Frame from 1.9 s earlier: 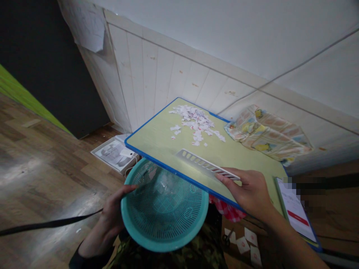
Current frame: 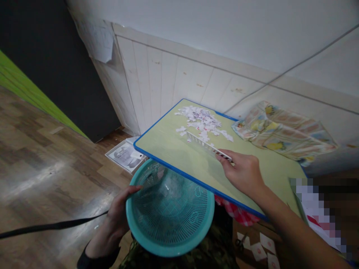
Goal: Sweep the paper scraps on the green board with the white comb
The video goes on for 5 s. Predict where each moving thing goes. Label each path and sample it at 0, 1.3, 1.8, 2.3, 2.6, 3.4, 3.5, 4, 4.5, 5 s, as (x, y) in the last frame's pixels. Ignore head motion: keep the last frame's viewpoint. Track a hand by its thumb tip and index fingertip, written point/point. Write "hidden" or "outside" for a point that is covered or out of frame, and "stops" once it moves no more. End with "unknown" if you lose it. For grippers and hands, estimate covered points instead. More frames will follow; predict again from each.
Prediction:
white slotted comb: (208, 147) (241, 137) (203, 127) (210, 145) (236, 159) (243, 169) (252, 167) (246, 154) (231, 143) (237, 155)
right hand: (222, 156)/(214, 153) (251, 146)/(248, 144) (215, 133)/(210, 130) (222, 148)/(214, 145) (250, 165)/(242, 160) (257, 173)/(250, 169) (265, 172)/(260, 169) (259, 162)/(256, 159) (243, 149)/(238, 146) (250, 163)/(244, 160)

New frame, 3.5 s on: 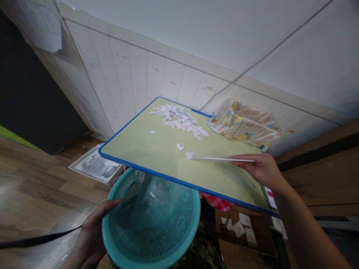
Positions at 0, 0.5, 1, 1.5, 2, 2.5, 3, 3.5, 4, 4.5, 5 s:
white slotted comb: (223, 159) (218, 148) (204, 139) (210, 150) (204, 155) (202, 162) (208, 172) (204, 180) (201, 178) (194, 140) (210, 154)
left hand: (125, 203)/(132, 191) (126, 204)/(131, 192) (126, 204)/(131, 192) (126, 203)/(129, 197) (127, 204)/(129, 202) (126, 205)/(128, 199) (129, 203)/(130, 199) (128, 204)/(127, 200) (128, 203)/(128, 198) (126, 202)/(126, 201) (126, 204)/(125, 200)
right hand: (233, 162)/(229, 160) (228, 154)/(225, 152) (214, 144)/(211, 141) (220, 156)/(216, 154) (217, 161)/(212, 159) (214, 167)/(209, 165) (220, 178)/(214, 177) (217, 183)/(210, 182) (214, 182)/(205, 181) (205, 147)/(201, 144) (221, 160)/(216, 158)

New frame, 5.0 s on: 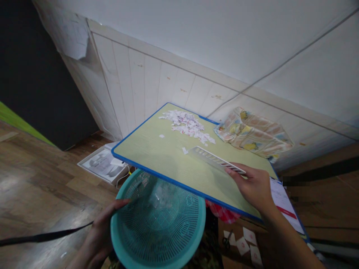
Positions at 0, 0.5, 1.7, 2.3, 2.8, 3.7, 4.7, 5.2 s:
white slotted comb: (218, 161) (223, 159) (231, 162) (223, 158) (217, 149) (223, 156) (216, 185) (213, 172)
left hand: (134, 204)/(133, 200) (134, 204)/(136, 201) (137, 204)/(139, 199) (140, 205)/(143, 201) (141, 205)/(143, 201) (140, 204)/(144, 195) (140, 204)/(139, 200) (139, 205)/(141, 201)
right hand: (229, 169)/(224, 166) (234, 168)/(229, 166) (243, 171)/(238, 168) (236, 163)/(230, 162) (229, 152)/(226, 155) (234, 165)/(230, 162) (230, 193)/(224, 193) (224, 177)/(216, 172)

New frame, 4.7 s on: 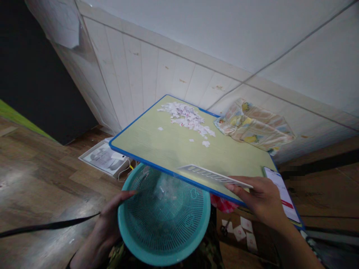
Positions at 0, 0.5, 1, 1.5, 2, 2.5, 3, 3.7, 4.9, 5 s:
white slotted comb: (215, 176) (213, 164) (223, 132) (189, 124) (205, 137) (225, 137) (229, 130) (201, 122) (212, 125) (212, 126)
teal plastic basket: (164, 211) (163, 212) (162, 209) (161, 209) (157, 206) stops
left hand: (139, 195)/(138, 192) (139, 196)/(140, 192) (140, 195)/(140, 188) (137, 194)/(141, 184) (134, 194)/(136, 187) (136, 195)/(137, 183) unknown
right hand: (229, 184)/(223, 184) (224, 169)/(215, 164) (232, 139)/(230, 136) (200, 130)/(197, 127) (216, 142)/(212, 139) (237, 143)/(235, 141) (239, 135)/(237, 135) (211, 125)/(211, 127) (222, 130)/(221, 129) (222, 131)/(221, 130)

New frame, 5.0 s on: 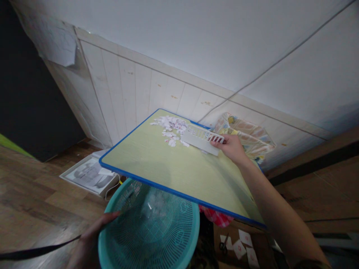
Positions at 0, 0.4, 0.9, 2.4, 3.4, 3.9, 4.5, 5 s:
white slotted comb: (202, 139) (204, 142) (203, 148) (201, 167) (206, 143) (202, 145) (202, 149) (202, 154)
left hand: (125, 217)/(126, 203) (127, 216)/(128, 206) (126, 215)/(123, 212) (126, 215)/(124, 212) (124, 215)/(123, 212) (125, 215)/(127, 212) stops
right hand: (211, 143)/(210, 142) (214, 145)/(213, 145) (213, 152)/(212, 151) (212, 174)/(209, 171) (215, 149)/(214, 148) (212, 149)/(210, 148) (214, 154)/(213, 155) (212, 158)/(211, 157)

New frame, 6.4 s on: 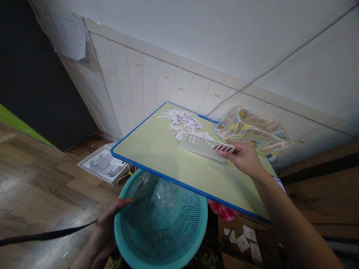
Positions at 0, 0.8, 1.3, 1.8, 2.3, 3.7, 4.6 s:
white slotted comb: (208, 146) (211, 160) (211, 167) (213, 172) (213, 170) (222, 168) (213, 170)
right hand: (219, 152)/(216, 150) (224, 165)/(221, 163) (223, 172)/(219, 170) (226, 180)/(222, 178) (226, 178)/(222, 176) (234, 176)/(231, 174) (224, 182)/(218, 179)

